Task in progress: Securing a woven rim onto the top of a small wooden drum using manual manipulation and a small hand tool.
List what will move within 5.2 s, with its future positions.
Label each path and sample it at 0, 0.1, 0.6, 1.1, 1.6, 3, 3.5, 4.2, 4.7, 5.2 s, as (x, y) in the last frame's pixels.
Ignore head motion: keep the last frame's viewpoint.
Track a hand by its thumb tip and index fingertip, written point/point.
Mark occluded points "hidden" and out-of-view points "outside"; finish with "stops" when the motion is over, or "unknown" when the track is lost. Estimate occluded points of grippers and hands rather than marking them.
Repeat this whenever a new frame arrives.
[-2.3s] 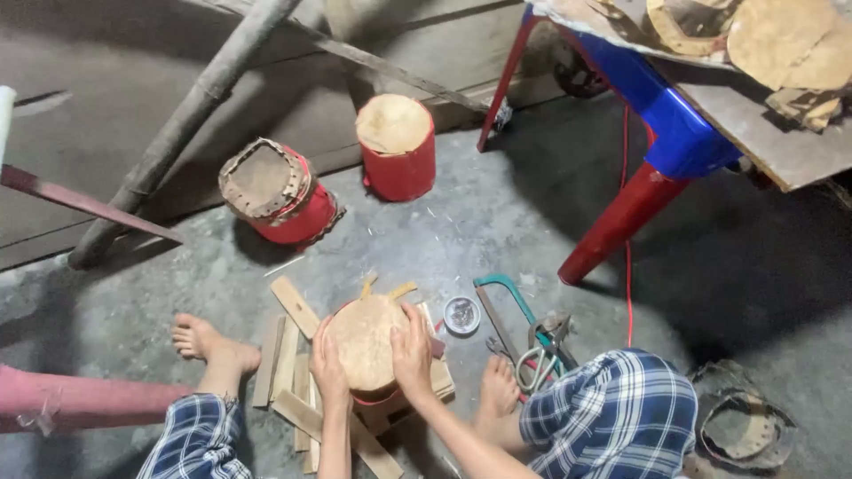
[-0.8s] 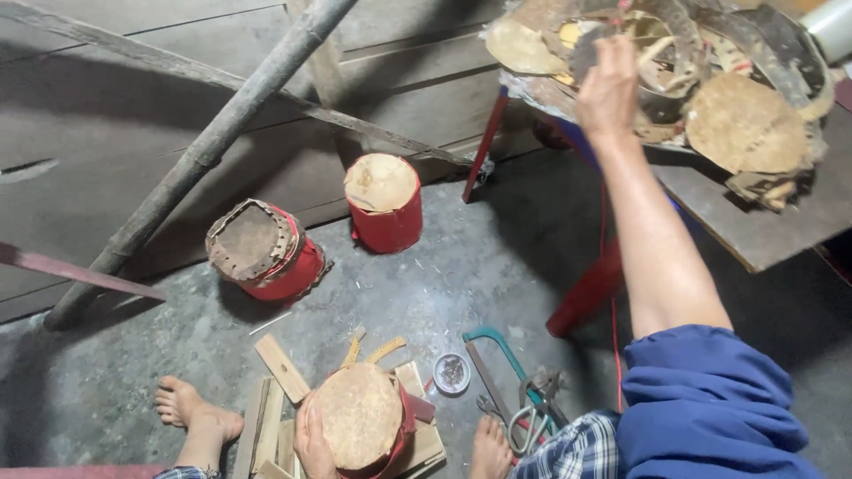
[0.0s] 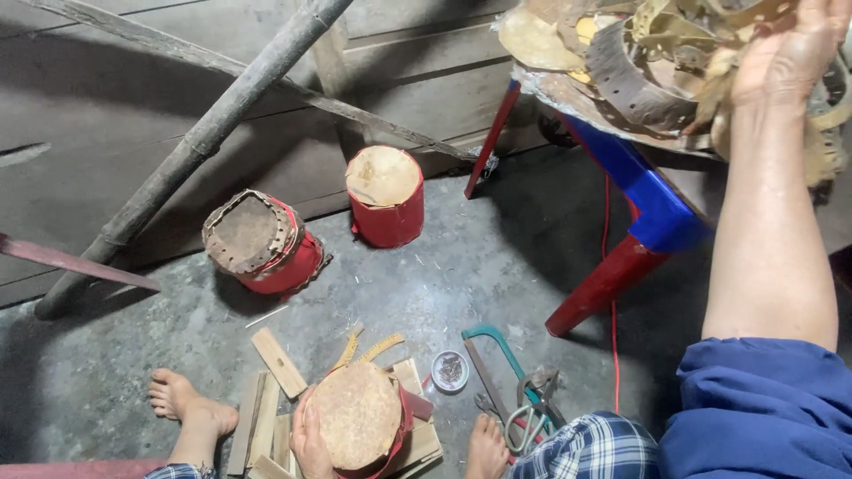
perforated tan rim ring: (723, 44) (730, 43) (503, 190) (337, 407) (339, 415) (339, 445) (340, 414) (345, 407) stops
small red drum with speckled hide top: (357, 418) (356, 418) (350, 422) (331, 416) (338, 416) stops
left hand: (312, 410)/(314, 391) (310, 409)/(312, 393) (302, 412)/(305, 391) (241, 429)/(278, 384) (295, 416)/(291, 395) (301, 439)/(288, 408) (298, 404)/(276, 385) (310, 380)/(314, 365) (326, 364)/(330, 353) (331, 356)/(339, 348)

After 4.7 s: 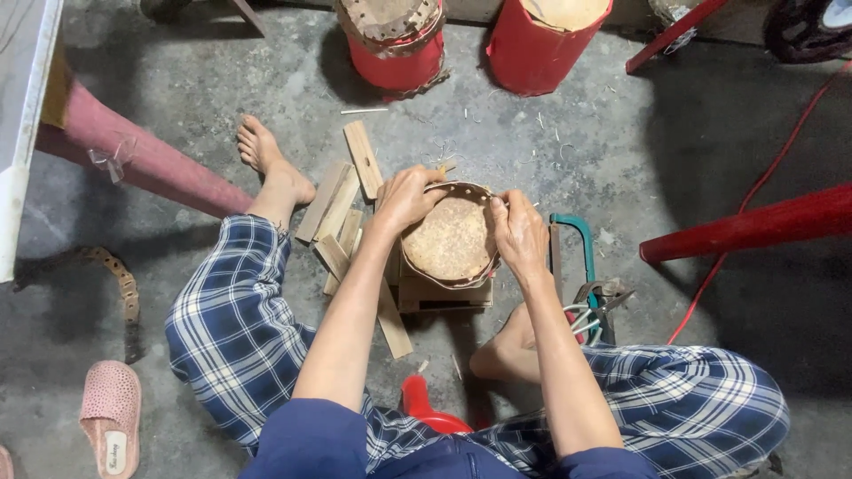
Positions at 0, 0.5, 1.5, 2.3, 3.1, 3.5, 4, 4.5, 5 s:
left hand: (440, 192)/(445, 184) (445, 188)/(453, 185) (446, 190)/(456, 186) (454, 194)/(457, 193) (464, 183)/(452, 194) (463, 184)/(454, 191) (458, 193)/(440, 174) (425, 236)/(400, 225) (422, 240)/(397, 225)
right hand: (497, 199)/(497, 205) (498, 195)/(498, 202) (499, 202)/(499, 207) (495, 206)/(494, 215) (507, 217)/(513, 209) (515, 214)/(511, 211) (512, 229)/(515, 237) (493, 240)/(503, 252) (487, 244)/(500, 256)

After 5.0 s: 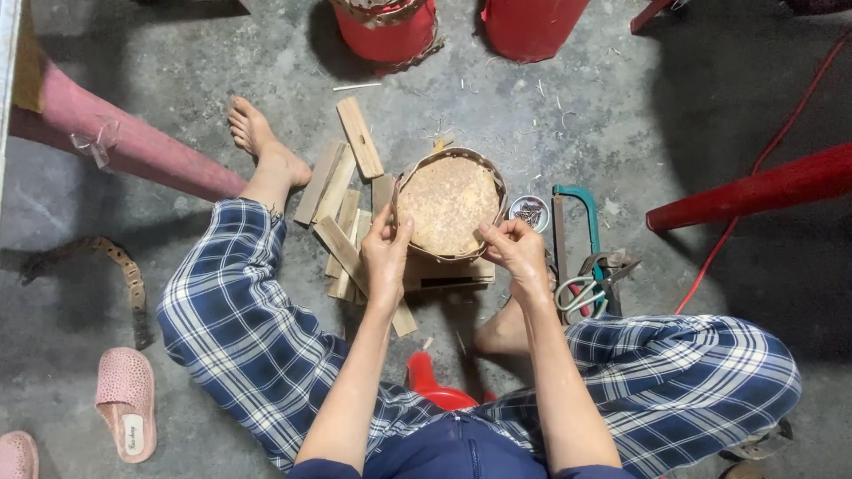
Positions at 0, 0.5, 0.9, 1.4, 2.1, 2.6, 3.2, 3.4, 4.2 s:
left hand: (414, 220)/(389, 206) (442, 233)/(391, 218) (444, 239)/(391, 224) (440, 238)/(393, 226) (439, 240)/(394, 227) (438, 241)/(395, 229) (438, 237)/(398, 224) (425, 233)/(382, 217) (410, 195)/(405, 179)
right hand: (481, 222)/(494, 234) (478, 223)/(496, 225) (477, 226)/(499, 223) (480, 218)/(504, 208) (504, 203)/(503, 193) (496, 211)/(506, 190) (483, 230)/(502, 218) (478, 221)/(512, 202) (427, 161)/(422, 159)

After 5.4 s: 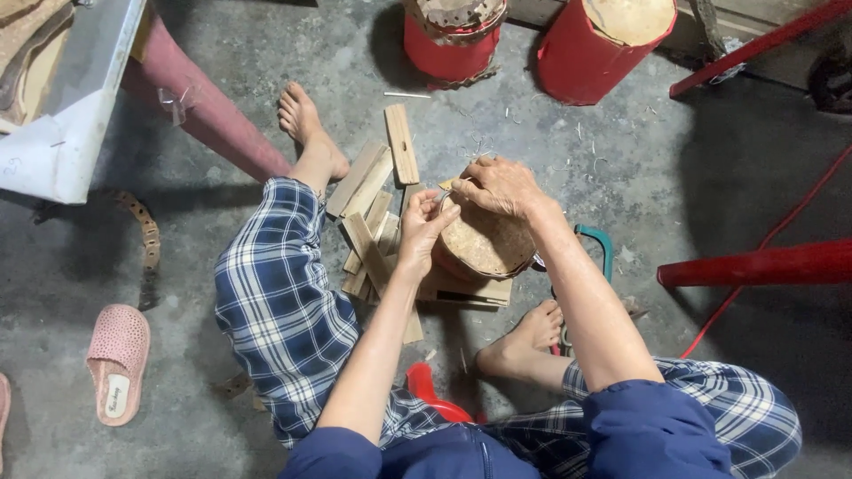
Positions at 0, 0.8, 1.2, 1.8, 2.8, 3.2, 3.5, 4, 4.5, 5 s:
left hand: (465, 206)/(441, 191) (451, 221)/(436, 210) (450, 223)/(442, 214) (440, 189)/(439, 177) (441, 192)/(452, 183) (439, 198)/(438, 184) (454, 250)/(424, 245) (454, 253)/(439, 261) (478, 265)/(445, 259) (470, 268)/(441, 255)
right hand: (458, 183)/(468, 184) (454, 178)/(467, 183) (455, 185)/(467, 189) (522, 176)/(509, 181) (543, 213)/(529, 205) (542, 217)/(531, 209) (527, 245)/(532, 235) (519, 253)/(525, 244) (505, 267)/(528, 241) (502, 265)/(526, 241)

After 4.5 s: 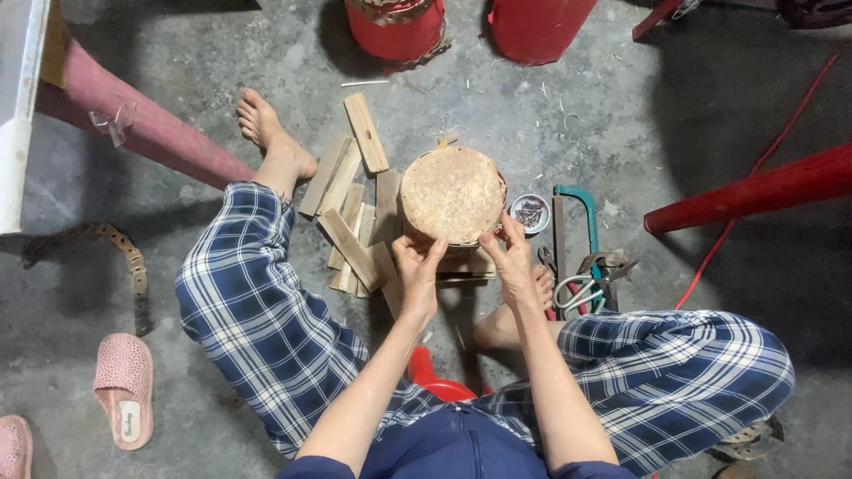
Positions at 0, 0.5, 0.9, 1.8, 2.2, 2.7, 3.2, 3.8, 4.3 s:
left hand: (451, 236)/(419, 235) (446, 240)/(416, 233) (406, 216)/(395, 211) (408, 219)/(404, 215) (407, 219)/(401, 213) (408, 213)/(403, 208) (413, 219)/(401, 208) stops
right hand: (480, 233)/(501, 204) (478, 232)/(500, 204) (513, 192)/(520, 171) (514, 187)/(505, 167) stops

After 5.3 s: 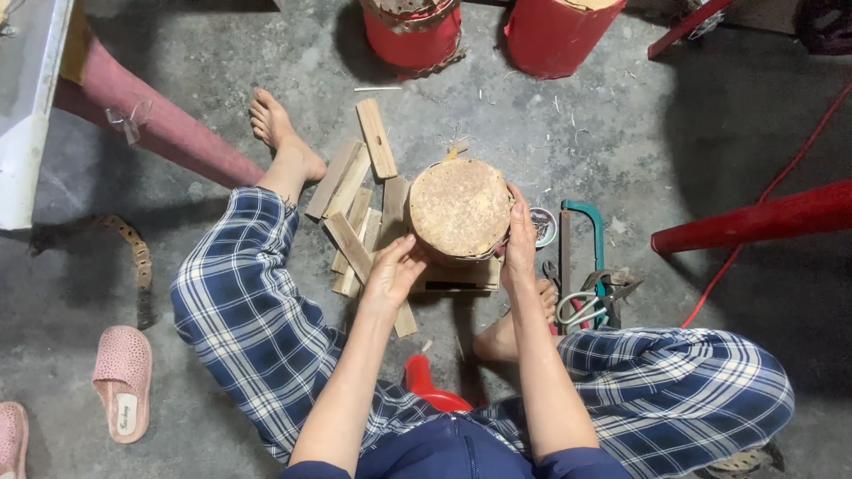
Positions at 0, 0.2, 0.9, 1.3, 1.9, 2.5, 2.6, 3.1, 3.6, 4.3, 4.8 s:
left hand: (413, 238)/(410, 234) (412, 239)/(407, 234) (402, 241)/(397, 236) (404, 249)/(401, 241) (405, 248)/(402, 241) (405, 247)/(402, 242) (406, 247)/(400, 243) (408, 241)/(402, 234) (408, 199)/(411, 184) (419, 173)/(436, 164) (408, 183)/(422, 167)
right hand: (519, 205)/(509, 185) (517, 205)/(509, 185) (512, 205)/(505, 186) (510, 208)/(507, 190) (515, 207)/(508, 189) (516, 208)/(509, 189) (516, 207)/(508, 190) (525, 208)/(509, 190) (512, 208)/(514, 189) (492, 217)/(514, 198) (501, 196)/(509, 173)

